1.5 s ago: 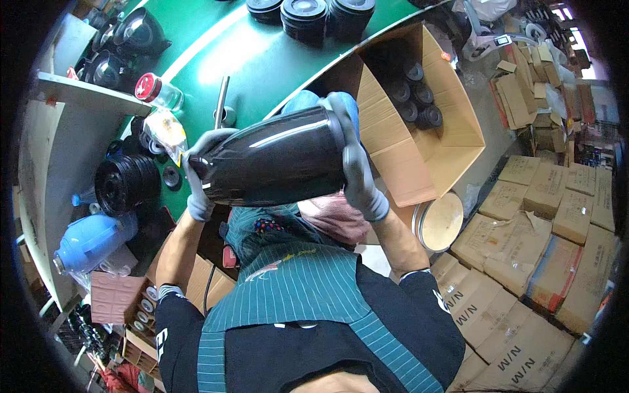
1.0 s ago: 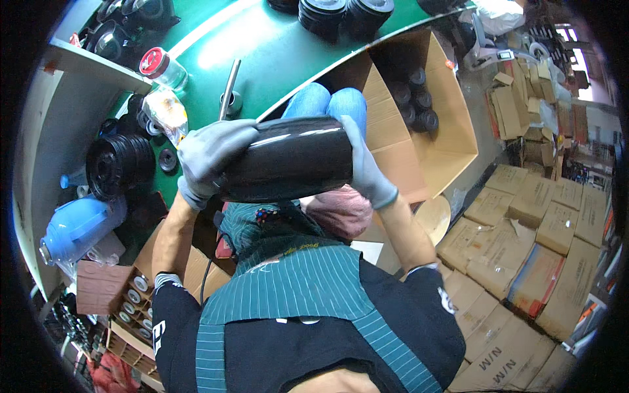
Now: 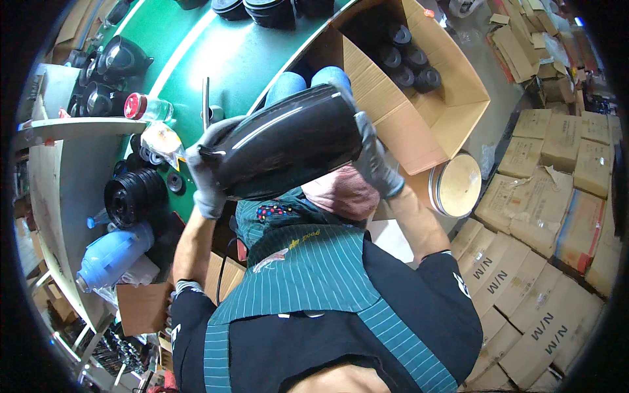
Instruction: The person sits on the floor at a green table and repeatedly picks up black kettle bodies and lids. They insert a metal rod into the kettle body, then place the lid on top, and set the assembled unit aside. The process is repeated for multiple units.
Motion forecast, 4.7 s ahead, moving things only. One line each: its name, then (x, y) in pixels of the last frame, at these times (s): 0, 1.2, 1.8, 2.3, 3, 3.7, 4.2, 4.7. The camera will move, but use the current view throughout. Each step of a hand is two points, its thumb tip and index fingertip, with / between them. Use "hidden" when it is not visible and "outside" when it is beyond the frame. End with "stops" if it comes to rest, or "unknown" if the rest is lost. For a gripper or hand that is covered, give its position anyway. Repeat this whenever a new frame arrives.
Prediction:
black kettle body: (280, 143) (302, 181) (302, 181) (302, 181) (302, 181) (311, 117) (185, 46) (169, 7)
round black lid: (352, 120) (302, 162) (302, 162) (302, 162) (302, 162) (339, 85) hidden hidden
metal T-handle rod tool: (206, 105) (314, 109) (302, 140) (309, 127) (305, 125) (203, 106) (196, 90) (196, 90)
black kettle body: (123, 59) (123, 59) (123, 59) (123, 59) (123, 59) (123, 59) (123, 59) (130, 47)
left hand: (210, 148)/(234, 120) (371, 172)/(362, 102) (274, 115)/(273, 88) (318, 97)/(333, 87) (332, 90)/(336, 104) (218, 132)/(202, 119) (182, 59)/(164, 51) (150, 20)/(136, 13)
right hand: (349, 143)/(347, 107) (305, 88)/(285, 83) (356, 127)/(341, 117) (346, 200)/(351, 194) (303, 216)/(297, 195) (332, 132)/(340, 90) (323, 73)/(286, 91) (327, 76)/(287, 93)

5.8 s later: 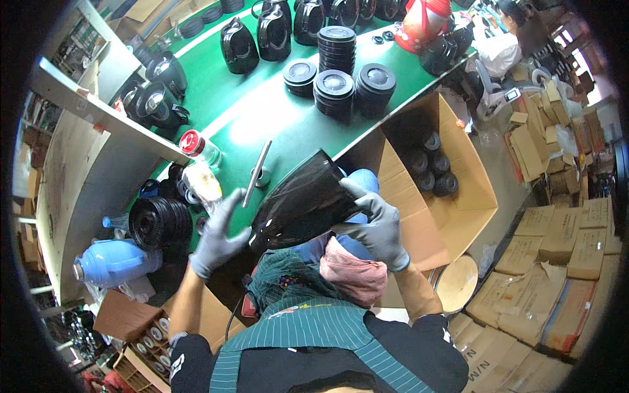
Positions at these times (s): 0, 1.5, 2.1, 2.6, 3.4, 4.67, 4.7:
black kettle body: (300, 201) (280, 208) (236, 238) (237, 226) (197, 226) (240, 184) (245, 185)
round black lid: (333, 84) (327, 194) (357, 209) (350, 224) (420, 325) (495, 271) (495, 271)
left hand: (248, 227)/(241, 190) (267, 209)/(276, 201) (234, 222)/(245, 216) (246, 214)/(260, 213) (250, 217)/(260, 230) (282, 209)/(295, 212) (282, 209)/(298, 211)
right hand: (332, 230)/(344, 207) (322, 247)/(320, 202) (410, 214)/(359, 199) (398, 228)/(348, 216) (448, 300)/(462, 287) (497, 299)/(497, 257) (499, 302)/(498, 260)

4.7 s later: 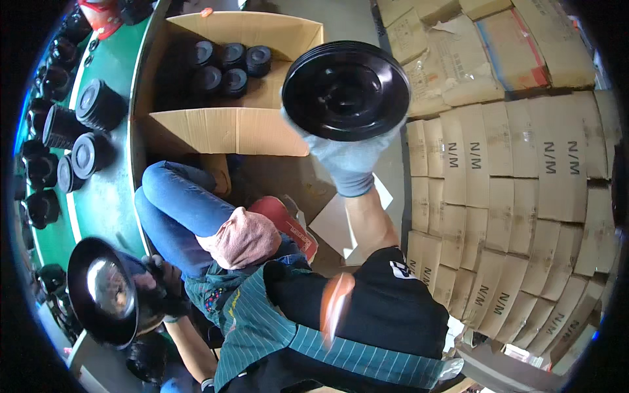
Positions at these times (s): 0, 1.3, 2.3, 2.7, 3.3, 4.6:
metal T-handle rod tool: (117, 255) (117, 255) (117, 255) (117, 255) (117, 255) (165, 224)
black kettle body: (116, 292) (160, 259) (164, 283) (150, 275) (170, 272) (211, 259)
round black lid: (345, 91) (119, 255) (128, 295) (142, 250) (145, 282) (178, 259)
left hand: (141, 273)/(146, 262) (168, 291)/(161, 273) (155, 283)/(150, 265) (138, 298)/(128, 282) (156, 296)/(153, 280) (172, 249)/(145, 220)
right hand: (398, 114)/(338, 76) (151, 277)/(117, 233) (172, 324)/(111, 279) (151, 252)/(132, 217) (169, 298)/(115, 240) (154, 179)/(144, 189)

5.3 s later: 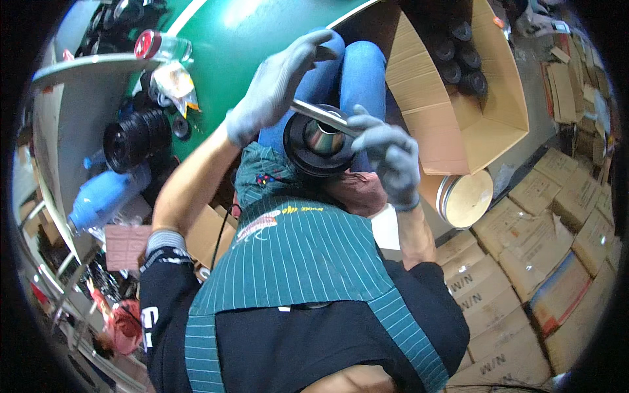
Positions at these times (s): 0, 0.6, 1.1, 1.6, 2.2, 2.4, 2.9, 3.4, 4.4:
metal T-handle rod tool: (324, 119) (339, 120) (284, 23) (226, 34) stops
black kettle body: (316, 162) (316, 162) (316, 162) (358, 65) outside outside outside stops
round black lid: (319, 142) (319, 142) (319, 142) (429, 59) hidden hidden hidden hidden hidden
black kettle body: outside outside outside outside outside outside outside hidden (260, 64)
left hand: (318, 59)/(330, 35) (441, 105)/(433, 141) (264, 23)/(276, 21) (253, 83)/(225, 54) outside outside outside outside (231, 78)/(223, 48)
right hand: (390, 146)/(364, 140) (267, 211)/(296, 195) (337, 180)/(366, 114) (410, 88)/(410, 63) (363, 50)/(321, 53) (361, 52)/(320, 59) (357, 54)/(315, 65) (294, 33)/(283, 14) (301, 41)/(305, 47)

